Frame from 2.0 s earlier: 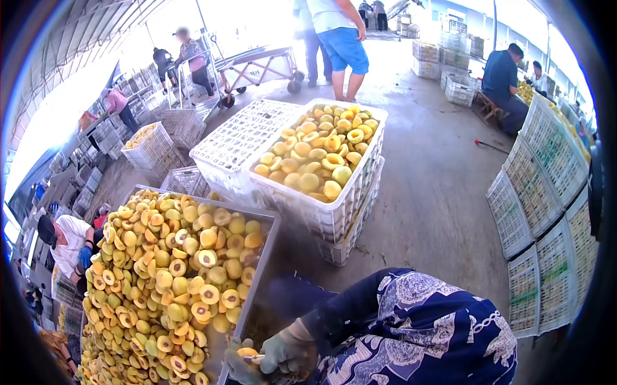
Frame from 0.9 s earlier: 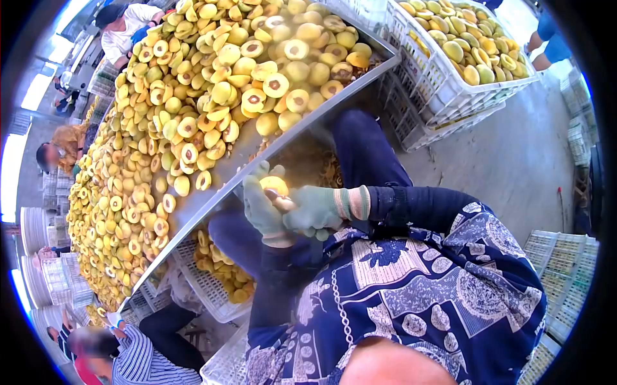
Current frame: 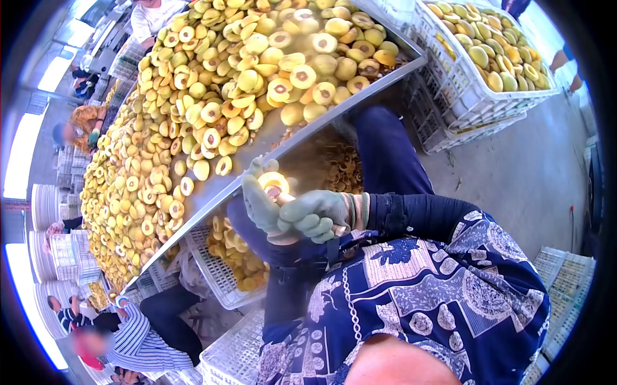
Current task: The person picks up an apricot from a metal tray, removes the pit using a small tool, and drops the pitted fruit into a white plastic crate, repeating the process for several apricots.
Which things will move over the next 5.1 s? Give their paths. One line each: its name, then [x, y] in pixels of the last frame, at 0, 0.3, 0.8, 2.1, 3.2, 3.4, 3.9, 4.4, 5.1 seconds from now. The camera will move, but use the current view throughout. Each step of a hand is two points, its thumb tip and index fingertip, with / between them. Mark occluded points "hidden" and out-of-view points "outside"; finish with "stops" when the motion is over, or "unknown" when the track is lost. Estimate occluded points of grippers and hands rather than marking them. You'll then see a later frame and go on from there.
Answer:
small metal pitting tool: [285, 199] [263, 201] [269, 178] [284, 148] [289, 185] [289, 187] [286, 182] [286, 194] [289, 179]
yellow apricot half: [273, 184] [249, 187] [208, 199] hidden hidden hidden hidden hidden hidden
yellow apricot half: [224, 166] [224, 166] [224, 166] [273, 170] [275, 173] [273, 176] [270, 176] [271, 182] [246, 189]
left hand: [277, 186]/[251, 168] [230, 188]/[230, 171] [205, 188]/[193, 185] [265, 156]/[272, 141] [247, 161]/[264, 145] [243, 165]/[260, 150] [241, 163]/[261, 144] [243, 171]/[260, 154] [217, 178]/[232, 163]
right hand: [285, 211]/[288, 223] [264, 212]/[266, 225] [265, 191]/[268, 202] [279, 163]/[277, 164] [297, 196]/[292, 174] [298, 202]/[289, 179] [296, 194]/[290, 176] [298, 202]/[298, 200] [296, 196]/[299, 208]

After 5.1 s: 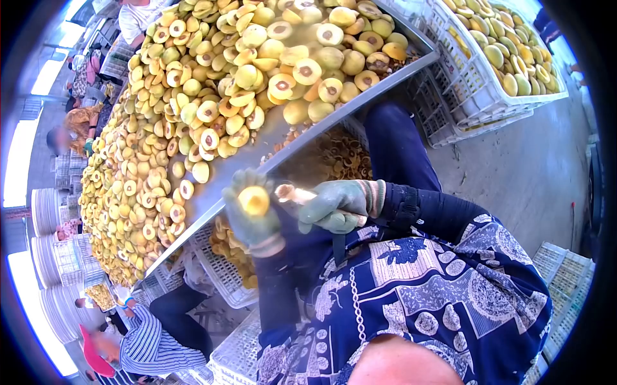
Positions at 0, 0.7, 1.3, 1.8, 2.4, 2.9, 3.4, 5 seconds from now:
small metal pitting tool: [301, 195] [313, 167] [281, 176] [293, 184] [300, 187] [301, 190] [306, 192] [301, 205]
yellow apricot half: [201, 172] [203, 171] [261, 173] [277, 175] [281, 178] [286, 180] [287, 181] [286, 190]
left hand: [222, 193]/[237, 173] [208, 165]/[191, 161] [233, 171]/[248, 143] [258, 175]/[259, 153] [264, 174]/[268, 158] [269, 175]/[273, 159] [277, 173]/[273, 155] [276, 191]/[266, 166]
right hand: [309, 214]/[313, 226] [307, 175]/[315, 182] [278, 188]/[270, 169] [295, 198]/[295, 187] [293, 196]/[294, 192] [305, 203]/[301, 196] [308, 208]/[300, 207] [297, 215]/[303, 231]

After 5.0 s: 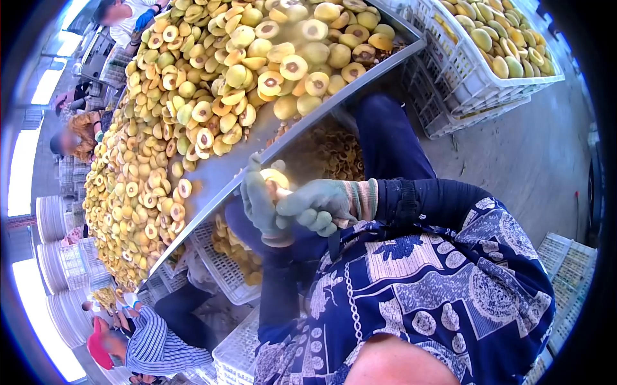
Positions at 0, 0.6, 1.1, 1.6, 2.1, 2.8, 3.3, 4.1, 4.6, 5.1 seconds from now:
small metal pitting tool: [285, 194] [274, 196] [296, 168] [295, 158] [269, 153] [284, 169] [288, 185] [289, 191] [290, 188] [293, 174]
yellow apricot half: [204, 138] [204, 138] [204, 138] [210, 139] [248, 157] [266, 172] [267, 184] [275, 181] [277, 172] hidden
left hand: [261, 182]/[253, 159] [257, 186]/[241, 166] [195, 203]/[194, 204] [220, 136]/[212, 136] [233, 154]/[243, 142] [233, 169]/[249, 145] [236, 172]/[256, 154] [243, 172]/[264, 156] [250, 162]/[261, 147] [195, 202]/[201, 202]
right hand: [282, 204]/[288, 220] [270, 201]/[279, 217] [290, 177]/[296, 189] [290, 166]/[297, 173] [263, 165]/[262, 159] [288, 186]/[283, 166] [288, 195]/[287, 182] [297, 205]/[297, 204] [294, 197]/[301, 212] [294, 189]/[302, 198]

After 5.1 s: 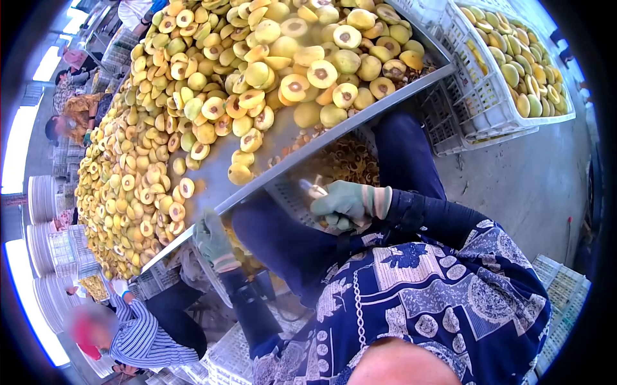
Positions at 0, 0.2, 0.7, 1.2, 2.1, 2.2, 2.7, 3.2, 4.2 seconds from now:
small metal pitting tool: [316, 192] [314, 189] [292, 184] [323, 184] [328, 179] [323, 201] [314, 202] [330, 206] [334, 188]
yellow apricot half: [239, 174] [239, 174] [252, 179] [297, 194] [298, 200] [298, 199] [307, 202] [308, 202] [229, 230]
left hand: [202, 209]/[208, 208] [230, 173]/[217, 170] [251, 180]/[239, 144] [273, 187]/[272, 150] [286, 188]/[284, 168] [271, 192]/[285, 161] [283, 183]/[292, 164] [288, 175]/[308, 161] [225, 214]/[216, 206]
right hand: [316, 208]/[324, 218] [312, 205]/[318, 211] [290, 198]/[290, 197] [309, 195]/[311, 191] [308, 198]/[308, 194] [320, 214]/[321, 205] [324, 219]/[318, 209] [336, 227]/[330, 228] [327, 208]/[329, 217]

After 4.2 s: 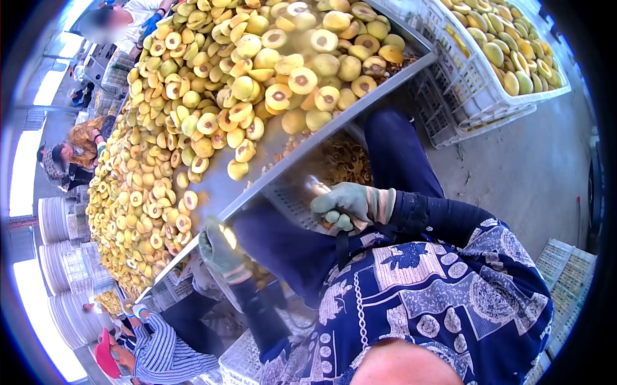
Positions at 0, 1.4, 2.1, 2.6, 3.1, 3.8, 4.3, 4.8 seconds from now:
small metal pitting tool: [319, 189] [303, 195] [307, 209] [311, 219] [302, 216] [312, 175] [298, 176] [300, 181]
yellow apricot half: [237, 169] [288, 188] [294, 198] [290, 200] [282, 197] hidden hidden hidden
yellow apricot half: [245, 151] [245, 151] [245, 151] [245, 151] [245, 151] [245, 151] [243, 166] [282, 180]
left hand: [222, 221]/[214, 214] [264, 185]/[276, 158] [268, 186]/[287, 170] [262, 197]/[272, 175] [273, 198]/[262, 179] [225, 170]/[216, 163] [229, 165]/[239, 146] [254, 175]/[269, 147]
right hand: [314, 208]/[317, 217] [301, 208]/[299, 202] [313, 223]/[306, 226] [314, 242]/[319, 243] [305, 224]/[308, 239] [312, 187]/[314, 190] [292, 189]/[295, 189] [296, 194]/[293, 179]

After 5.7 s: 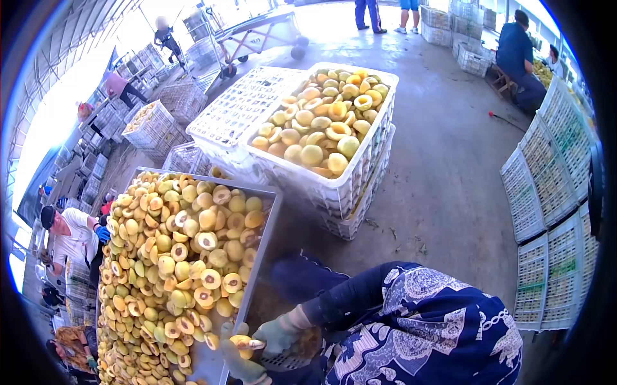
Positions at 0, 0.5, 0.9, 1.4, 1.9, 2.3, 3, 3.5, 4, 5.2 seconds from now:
small metal pitting tool: [255, 344] [254, 354] [261, 357] [271, 348] [272, 342] [250, 324] [260, 345] [254, 330] [249, 345] [255, 350]
yellow apricot half: [211, 341] [211, 341] [211, 341] [211, 341] [210, 341] [238, 351] [235, 374] [257, 358] [242, 351] [232, 369]
left hand: [223, 344]/[229, 326] [233, 351]/[226, 335] [215, 360]/[202, 357] [222, 340]/[209, 341] [218, 332]/[205, 327] [245, 351]/[229, 335] [228, 368]/[223, 343] [247, 352]/[240, 337] [222, 348]/[223, 328] [219, 361]/[220, 343]
right hand: [262, 352]/[264, 352] [271, 369]/[276, 366] [275, 370]/[285, 362] [280, 359]/[282, 356] [281, 352]/[285, 350] [240, 330]/[256, 343] [255, 357]/[254, 351] [249, 346]/[244, 343] [242, 335]/[237, 330] [256, 359]/[252, 351]

